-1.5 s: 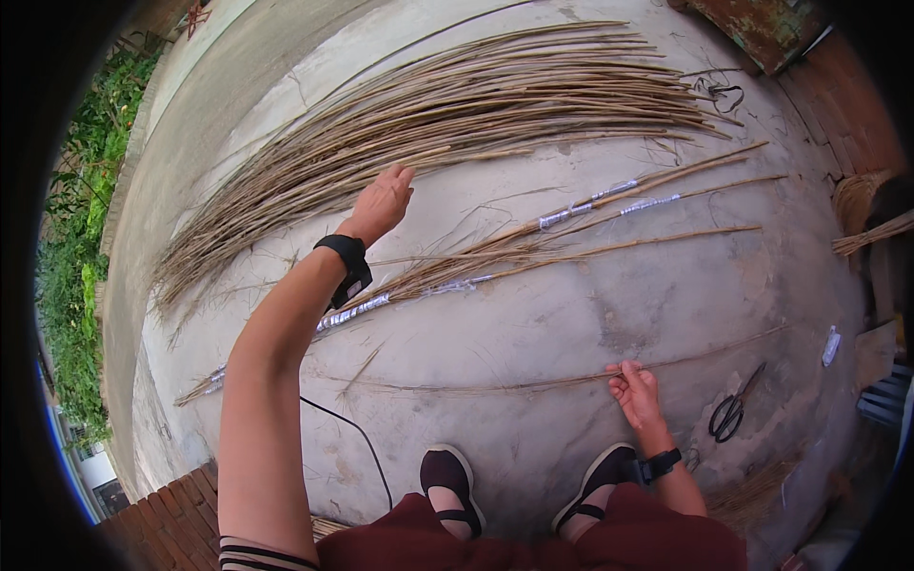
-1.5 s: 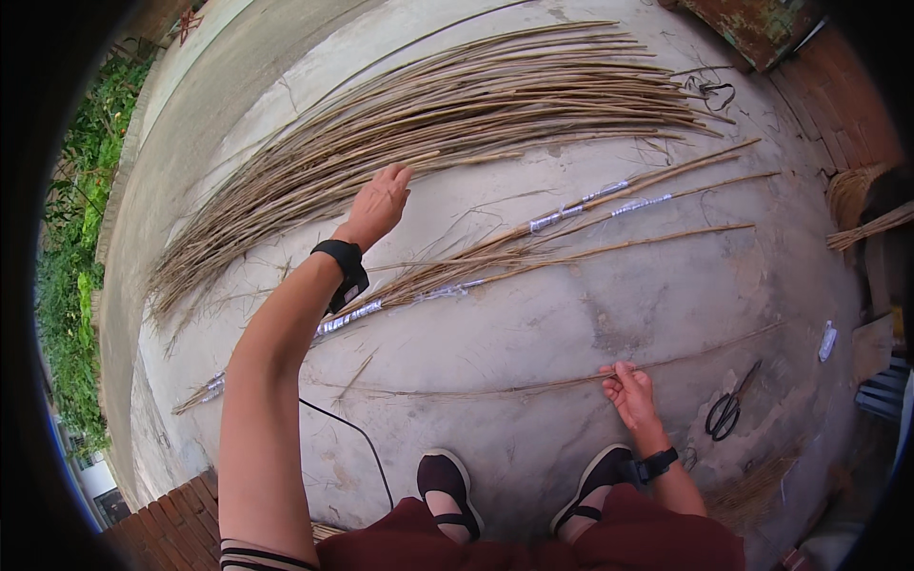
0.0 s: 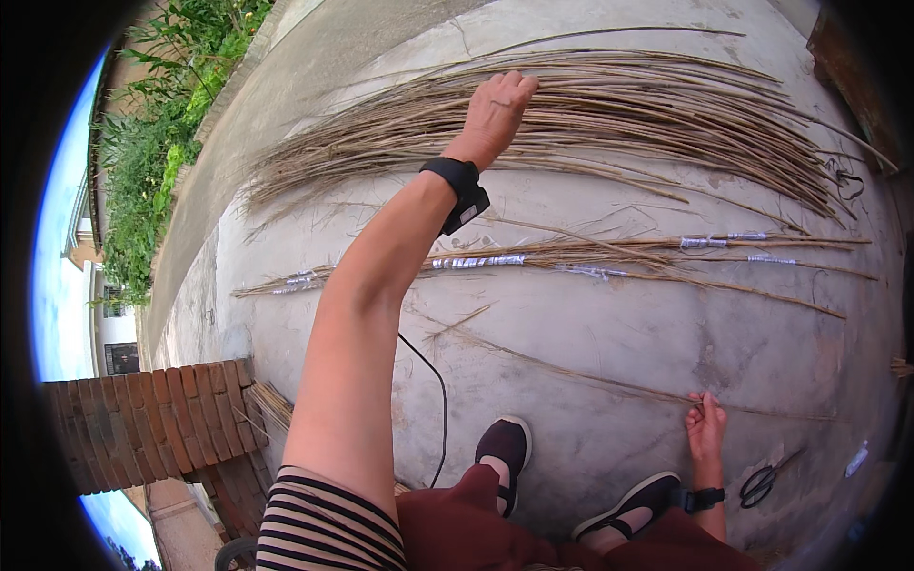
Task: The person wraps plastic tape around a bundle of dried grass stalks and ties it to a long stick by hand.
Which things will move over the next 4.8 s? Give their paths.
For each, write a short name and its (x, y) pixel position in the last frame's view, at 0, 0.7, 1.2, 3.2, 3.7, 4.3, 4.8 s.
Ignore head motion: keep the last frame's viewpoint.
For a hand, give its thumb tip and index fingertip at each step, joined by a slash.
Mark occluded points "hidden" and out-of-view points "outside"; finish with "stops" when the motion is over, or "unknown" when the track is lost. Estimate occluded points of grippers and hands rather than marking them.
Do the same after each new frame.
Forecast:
thin dried grass stalk: (628, 387) (623, 377) (624, 372) (658, 382) (656, 382) (670, 383) (648, 377)
branched dried grass stalk: hidden hidden (262, 15) hidden hidden outside (532, 250)
left hand: (516, 104)/(525, 97) (413, 120)/(414, 113) (264, 48)/(267, 39) unknown

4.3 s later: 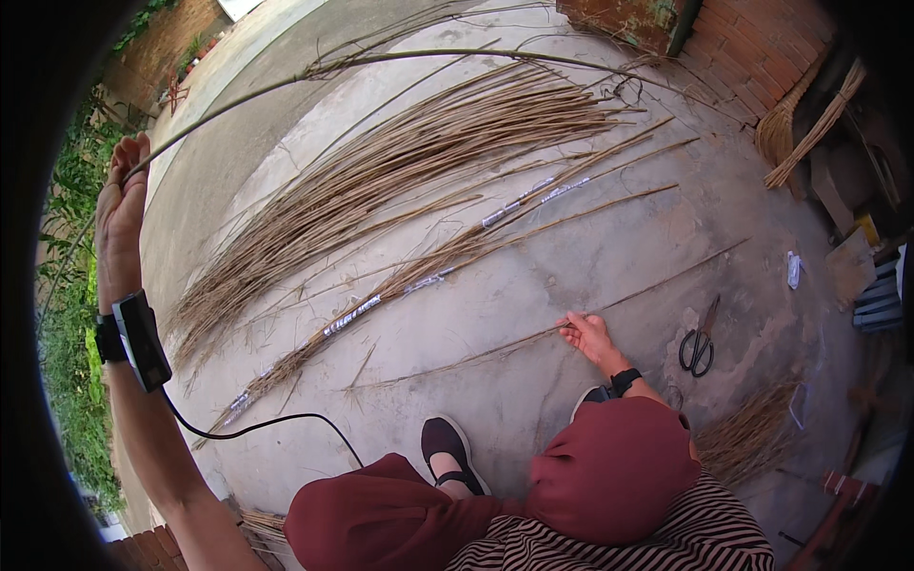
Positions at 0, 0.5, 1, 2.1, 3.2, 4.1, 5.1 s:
thin dried grass stalk: (543, 334) (529, 343) (526, 353) (508, 388) (498, 374) (511, 337) (504, 316)
branched dried grass stalk: (336, 66) (381, 294) (400, 335) (391, 307) (377, 344) (421, 344) (425, 333)
left hand: (113, 174)/(113, 144) (292, 318)/(289, 314) (320, 354)/(331, 350) (314, 353)/(327, 354) (299, 377)/(307, 380) (301, 389)/(306, 392) (407, 381)/(407, 376)
right hand: (568, 318)/(561, 325) (579, 311)/(573, 316) (598, 308)/(593, 312) (570, 328)/(567, 334) (578, 301)/(572, 306) (557, 290)/(554, 294) (558, 276)/(557, 277)

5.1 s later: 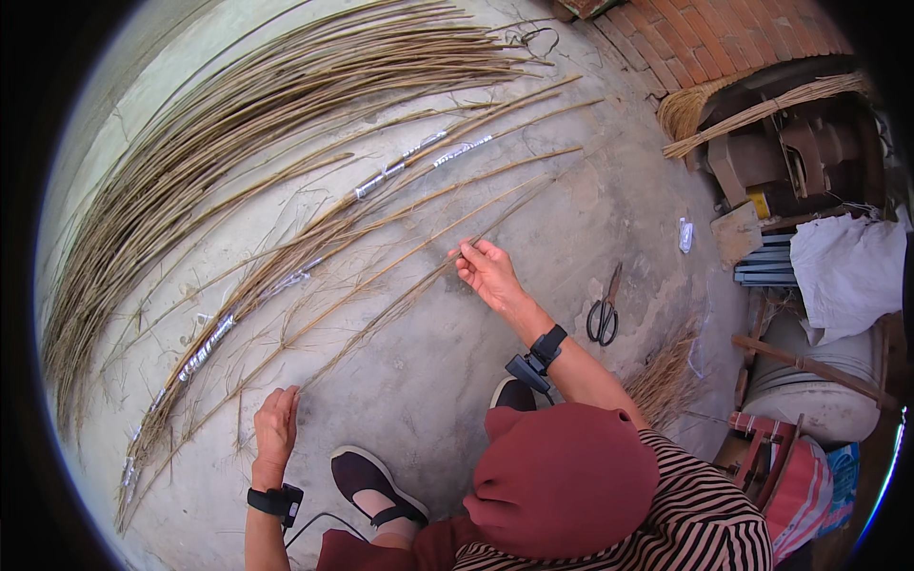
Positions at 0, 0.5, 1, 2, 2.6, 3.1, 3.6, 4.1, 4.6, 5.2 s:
thin dried grass stalk: (407, 297) (399, 254) (396, 251) (358, 309) (418, 354) (441, 349) (466, 331) (487, 330) (421, 354) (388, 349)
branched dried grass stalk: (307, 328) (325, 289) (312, 292) (296, 343) (352, 383) (380, 381) (392, 368) (407, 369) (364, 373) (339, 372)
left hand: (300, 397)/(297, 390) (260, 368)/(261, 363) (269, 345)/(267, 338) (282, 366)/(281, 351) (311, 412)/(302, 408) (318, 427)/(311, 433) (306, 427)/(300, 436) (307, 433)/(299, 444) (320, 424)/(306, 430) (306, 419)/(302, 415)
right hand: (470, 242)/(467, 242) (454, 256)/(444, 252) (462, 263)/(453, 261) (455, 271)/(447, 268) (497, 309)/(477, 276) (499, 299)/(499, 313) (554, 292)/(524, 283) (622, 251)/(607, 242) (605, 235)/(595, 240) (583, 231)/(575, 236)

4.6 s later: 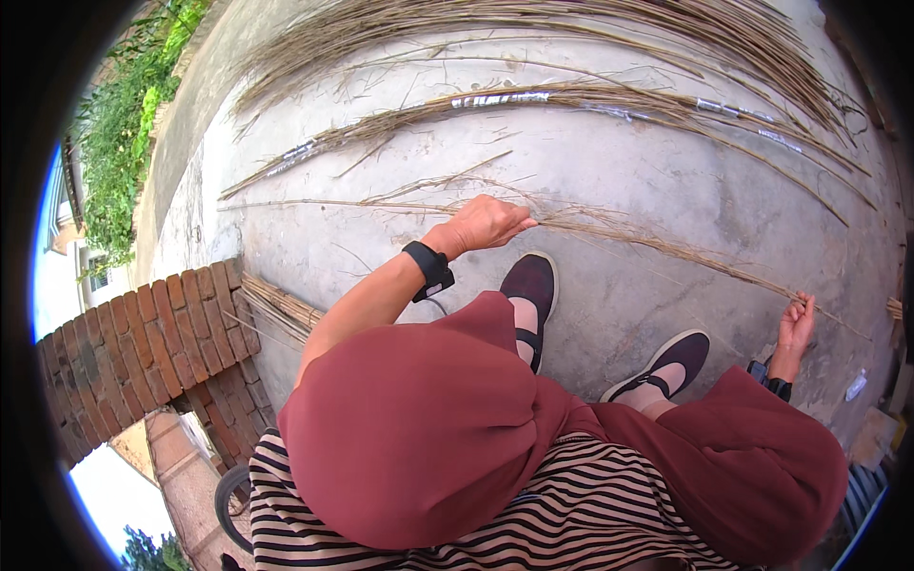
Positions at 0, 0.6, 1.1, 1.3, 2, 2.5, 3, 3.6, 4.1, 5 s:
thin dried grass stalk: (643, 241) (614, 224) (603, 231) (606, 232) (593, 218) (582, 221) (605, 227) (652, 233) (644, 229) (538, 210)
branched dried grass stalk: (578, 227) (550, 215) (540, 222) (542, 225) (524, 208) (512, 214) (534, 220) (583, 220) (574, 212) (474, 208)
left hand: (526, 220)/(506, 218) (514, 211)/(507, 211) (452, 184)/(448, 182) (459, 215)/(455, 200) (460, 214)/(459, 196) (457, 219)/(461, 198) (439, 219)/(453, 194) (450, 234)/(464, 194) (454, 217)/(459, 200) (423, 205)/(405, 197)
right hand: (816, 285)/(808, 282) (800, 271)/(793, 270) (801, 273)/(795, 272) (805, 277)/(798, 276) (804, 277)/(797, 275) (793, 268)/(782, 259) (781, 257)/(772, 253) (784, 256)/(772, 245) (793, 257)/(781, 252) (761, 249)/(753, 249)

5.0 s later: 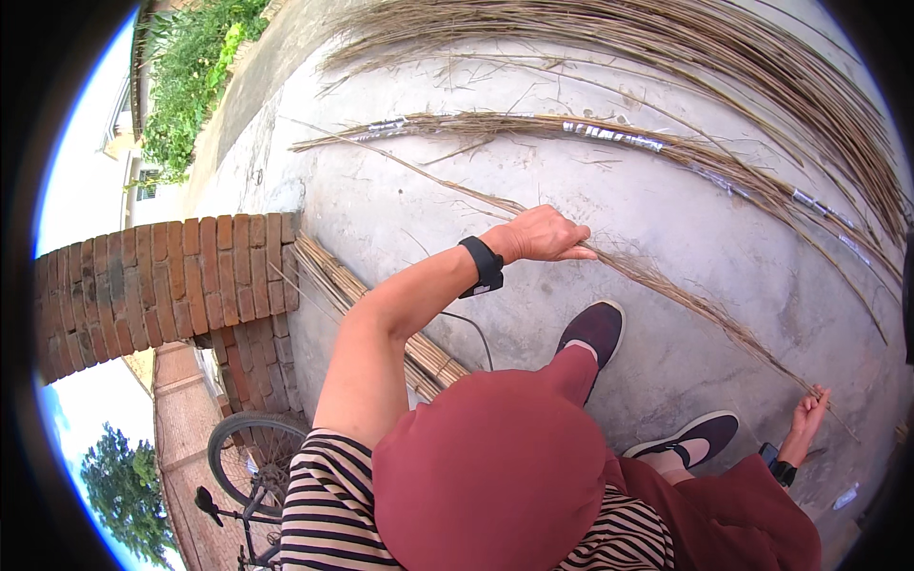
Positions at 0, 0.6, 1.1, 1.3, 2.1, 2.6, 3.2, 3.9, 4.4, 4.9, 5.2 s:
thin dried grass stalk: (671, 290) (711, 313) (694, 302) (693, 299) (706, 306) (711, 311) (701, 302) (716, 329) (752, 350) (753, 356) (742, 347)
branched dried grass stalk: (614, 261) (658, 283) (637, 263) (637, 265) (653, 276) (659, 284) (647, 279) (666, 295) (706, 318) (711, 321) (698, 306)
left hand: (585, 249)/(565, 231) (630, 277)/(612, 260) (571, 247)/(563, 251) (567, 245)/(575, 256) (562, 232)/(565, 235) (551, 225)/(555, 230) (553, 222)/(554, 231) (536, 215)/(537, 219) (505, 207)/(507, 210) (499, 204)/(501, 207) (523, 210)/(527, 211)
right hand: (823, 390)/(817, 388) (837, 407)/(832, 399) (835, 407)/(830, 400) (834, 400)/(829, 394) (839, 410)/(834, 406) (839, 411)/(833, 406) (817, 398)/(812, 395) (812, 398)/(802, 405) (833, 409)/(835, 393) (845, 430)/(844, 417) (846, 434)/(841, 429)

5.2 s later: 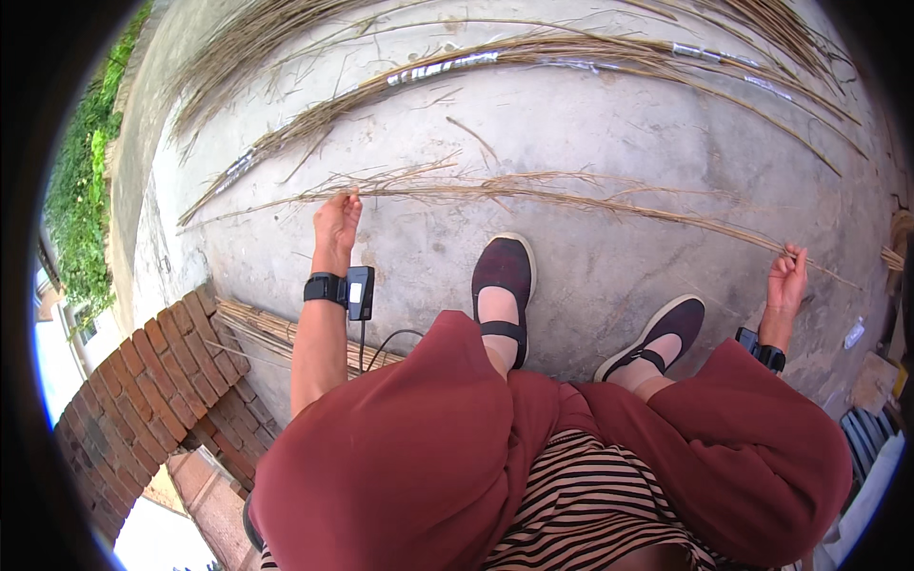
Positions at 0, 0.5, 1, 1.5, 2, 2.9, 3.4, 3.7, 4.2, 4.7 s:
thin dried grass stalk: (593, 204) (529, 195) (525, 194) (533, 183) (522, 185) (597, 138) (545, 121) (532, 118) (533, 125) (543, 135)
branched dried grass stalk: (514, 191) (453, 195) (450, 196) (455, 185) (430, 193) (517, 141) (475, 127) (458, 131) (457, 137) (461, 145)
left hand: (317, 204)/(322, 203) (306, 206)/(307, 208) (315, 207)/(317, 207) (322, 204)/(325, 206) (313, 203)/(317, 203) (331, 164)/(338, 163) (362, 141)/(363, 140) (353, 152)/(354, 151) (374, 155)/(375, 152) (357, 153)/(359, 152)
right hand: (790, 232)/(780, 230) (780, 228)/(772, 228) (765, 216)/(758, 216) (769, 213)/(760, 213) (767, 204)/(758, 205) (727, 183)/(718, 174) (746, 194)/(737, 186) unknown

